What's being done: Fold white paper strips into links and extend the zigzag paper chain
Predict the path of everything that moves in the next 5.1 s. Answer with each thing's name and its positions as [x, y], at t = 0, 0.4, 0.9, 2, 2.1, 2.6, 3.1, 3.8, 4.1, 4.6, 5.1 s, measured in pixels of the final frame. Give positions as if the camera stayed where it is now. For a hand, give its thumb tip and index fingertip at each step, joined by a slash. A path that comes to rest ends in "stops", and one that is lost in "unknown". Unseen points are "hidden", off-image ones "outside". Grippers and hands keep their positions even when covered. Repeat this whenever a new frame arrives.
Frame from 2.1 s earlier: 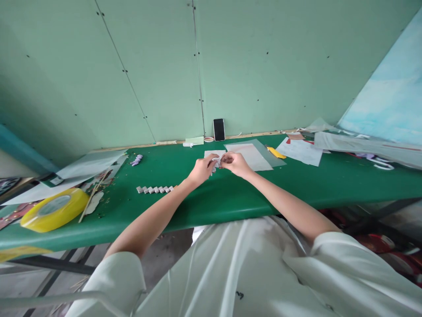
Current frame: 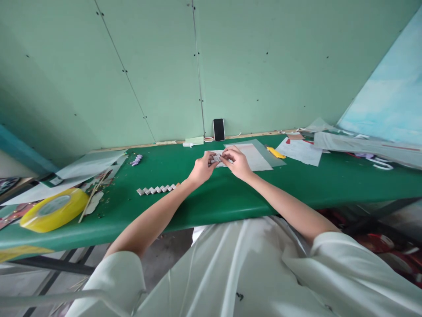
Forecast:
zigzag paper chain: [173, 187] [173, 186] [173, 186] [173, 188] [173, 189] [172, 189] [173, 189] [192, 189] [190, 189] [188, 191] [188, 191]

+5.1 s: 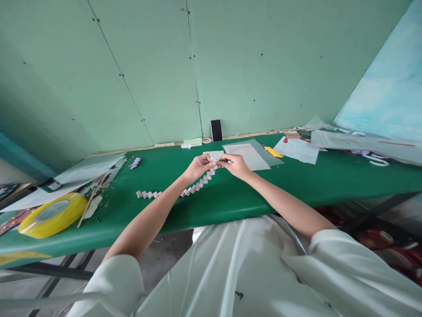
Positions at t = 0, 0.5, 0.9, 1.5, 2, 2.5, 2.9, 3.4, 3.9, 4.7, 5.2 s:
left hand: [218, 163]/[212, 165] [219, 164]/[210, 165] [221, 169]/[216, 169] [222, 176]/[218, 178] [222, 178]/[217, 181] [221, 180]/[215, 183] [220, 175]/[218, 179] [220, 173]/[220, 179] [217, 179]/[216, 184] [216, 162]/[213, 171] [218, 164]/[217, 172]
right hand: [217, 163]/[220, 165] [218, 162]/[217, 163] [220, 163]/[220, 166] [218, 171]/[217, 170] [217, 175]/[216, 174] [216, 175]/[215, 176] [215, 171]/[215, 172] [217, 174]/[215, 172] [214, 177]/[213, 175] [215, 170]/[214, 162] [215, 171]/[214, 165]

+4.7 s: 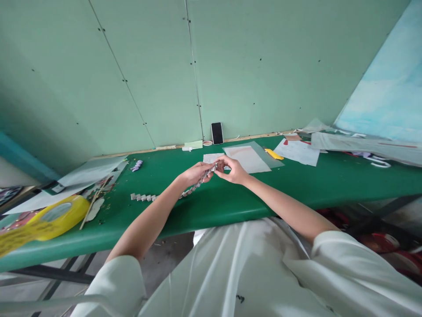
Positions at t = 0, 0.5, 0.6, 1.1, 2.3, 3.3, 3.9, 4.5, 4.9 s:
zigzag paper chain: [183, 195] [187, 195] [187, 196] [186, 196] [159, 197] [179, 194] [180, 194] [157, 198] [157, 198]
left hand: [216, 164]/[214, 173] [219, 166]/[218, 174] [219, 167]/[218, 174] [219, 166]/[215, 174] [221, 178]/[217, 181] [217, 171]/[215, 180] [217, 173]/[215, 181] [206, 164]/[207, 166] [200, 164]/[201, 161]
right hand: [216, 172]/[215, 164] [216, 173]/[215, 168] [216, 173]/[215, 168] [215, 173]/[214, 168] [214, 172]/[219, 174] [214, 170]/[217, 176] [213, 170]/[216, 177] [228, 156]/[229, 161] [221, 171]/[219, 162]

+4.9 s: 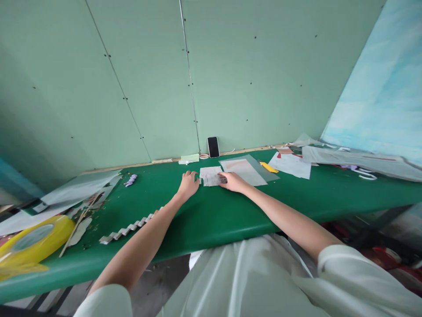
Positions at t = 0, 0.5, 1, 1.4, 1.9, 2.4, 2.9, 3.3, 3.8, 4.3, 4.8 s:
white printed paper strip: [211, 177] [211, 177] [212, 176] [211, 175] [213, 173] [212, 169] [213, 169] [214, 172] [214, 177] [214, 181] [215, 181]
left hand: [197, 178]/[198, 175] [202, 178]/[205, 178] [201, 178]/[205, 180] [201, 179]/[204, 179] [205, 182]/[213, 177] [208, 173]/[206, 175] [206, 171]/[207, 169] [203, 176]/[206, 178] [214, 181]/[213, 183] [214, 181]/[215, 186] [215, 182]/[215, 188]
right hand: [219, 185]/[216, 176] [217, 185]/[216, 177] [215, 184]/[215, 183] [215, 181]/[216, 184] [214, 179]/[213, 181] [218, 172]/[217, 175] [222, 169]/[219, 170] [224, 168]/[222, 172] [220, 172]/[220, 167] [219, 175]/[218, 169] [219, 175]/[218, 165]

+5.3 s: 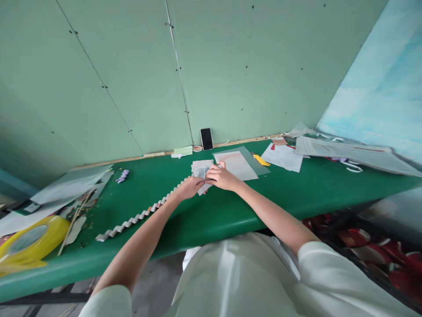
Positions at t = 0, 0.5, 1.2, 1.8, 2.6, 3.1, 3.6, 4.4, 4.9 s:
white printed paper strip: [205, 184] [205, 181] [205, 171] [206, 172] [206, 177] [206, 178] [207, 173] [208, 176] [206, 169]
left hand: [207, 183]/[204, 188] [204, 183]/[202, 189] [199, 173]/[199, 177] [197, 176]/[203, 174] [207, 179]/[207, 183] [208, 180]/[208, 184] [210, 181]/[208, 186] [211, 183]/[208, 189] [203, 173]/[204, 175]
right hand: [206, 181]/[205, 181] [217, 166]/[216, 171] [216, 169]/[215, 171] [219, 163]/[216, 166] [208, 172]/[208, 173] [207, 172]/[209, 180] [205, 175]/[206, 180] [207, 174]/[214, 180] [215, 165]/[218, 171]

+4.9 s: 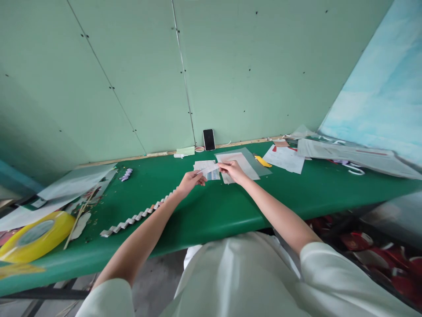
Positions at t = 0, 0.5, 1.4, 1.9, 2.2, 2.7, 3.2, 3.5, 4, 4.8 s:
left hand: [206, 173]/[206, 175] [201, 171]/[204, 167] [207, 173]/[207, 178] [208, 175]/[209, 181] [209, 176]/[210, 181] [210, 177]/[210, 183] [211, 178]/[210, 184] [212, 179]/[210, 184] [210, 180]/[208, 184] [213, 181]/[211, 186]
right hand: [218, 165]/[220, 171] [218, 166]/[216, 164] [213, 168]/[212, 168] [207, 175]/[205, 173] [207, 174]/[206, 175] [209, 171]/[214, 178] [215, 164]/[217, 171] [212, 167]/[210, 173] [213, 164]/[211, 172] [214, 164]/[211, 172]

